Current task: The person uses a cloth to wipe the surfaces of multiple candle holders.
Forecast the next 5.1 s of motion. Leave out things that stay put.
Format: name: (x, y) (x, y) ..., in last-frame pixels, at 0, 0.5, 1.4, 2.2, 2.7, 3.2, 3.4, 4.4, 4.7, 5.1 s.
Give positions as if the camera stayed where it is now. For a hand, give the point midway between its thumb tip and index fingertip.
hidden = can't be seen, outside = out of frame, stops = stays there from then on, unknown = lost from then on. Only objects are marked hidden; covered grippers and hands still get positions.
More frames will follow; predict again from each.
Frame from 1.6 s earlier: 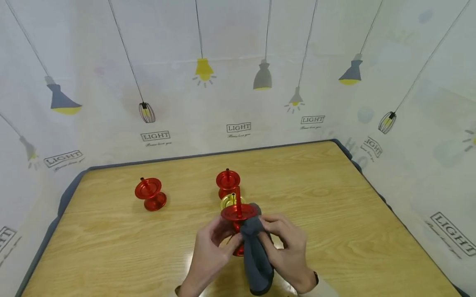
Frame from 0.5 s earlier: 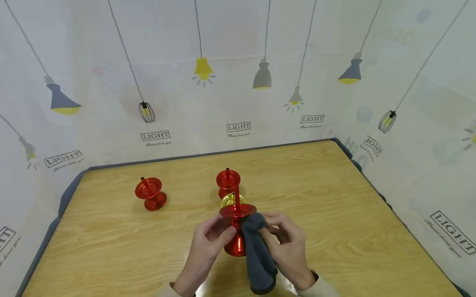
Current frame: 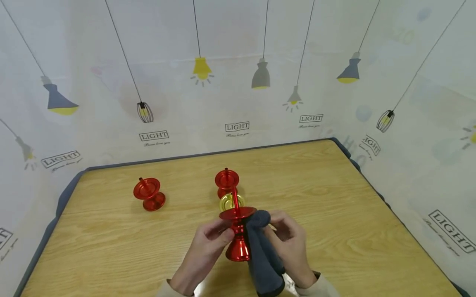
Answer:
red metallic candle holder: (238, 230) (238, 232) (237, 234) (193, 201) (201, 192) stops
red metallic candle holder: (150, 195) (150, 195) (150, 195) (150, 195) (150, 195) (150, 195) (150, 195) (216, 217) (238, 231) (242, 253)
dark blue-gray cloth: (263, 254) (262, 256) (254, 256) (277, 250) (284, 249) (277, 252) (274, 253) (258, 244) (272, 248) (270, 258)
left hand: (241, 218) (241, 222) (244, 230) (198, 196) (205, 189) (188, 194) (160, 202) (221, 210) (246, 230) (249, 243)
right hand: (261, 219) (259, 222) (256, 228) (287, 224) (293, 229) (285, 233) (283, 234) (269, 214) (275, 214) (268, 227)

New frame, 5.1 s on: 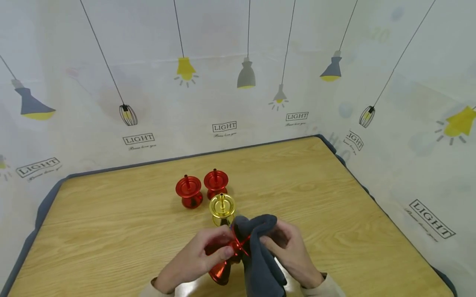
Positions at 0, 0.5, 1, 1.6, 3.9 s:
red metallic candle holder: (230, 253) (231, 240) (234, 251) (233, 251) (230, 236)
left hand: (238, 243) (241, 237) stops
right hand: (257, 226) (258, 218) (263, 217) (261, 218) (258, 214)

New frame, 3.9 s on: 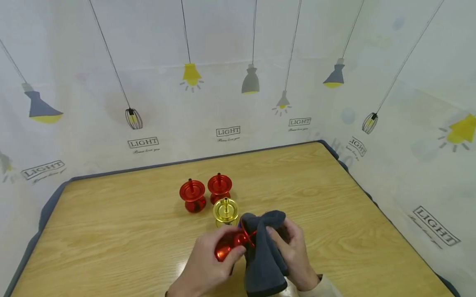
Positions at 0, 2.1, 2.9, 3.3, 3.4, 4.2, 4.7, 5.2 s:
red metallic candle holder: (236, 240) hidden (233, 239) (232, 256) (231, 252) (235, 247) (232, 242) (228, 239)
dark blue-gray cloth: (263, 253) (260, 253) (258, 249) (262, 256) (261, 255) (255, 246) (253, 244) (250, 245)
right hand: (264, 219) (258, 219) (258, 216) (258, 222) (258, 221) (250, 221) stops

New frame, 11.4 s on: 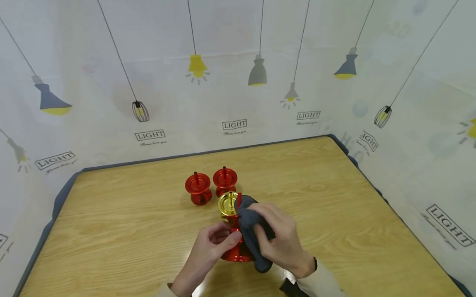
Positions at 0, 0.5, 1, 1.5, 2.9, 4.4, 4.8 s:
dark blue-gray cloth: (253, 232) (253, 230) (256, 239) (259, 238) (257, 243) (259, 265) (253, 264)
right hand: (251, 210) (251, 210) (253, 211) (255, 210) (256, 214) (254, 232) (252, 232)

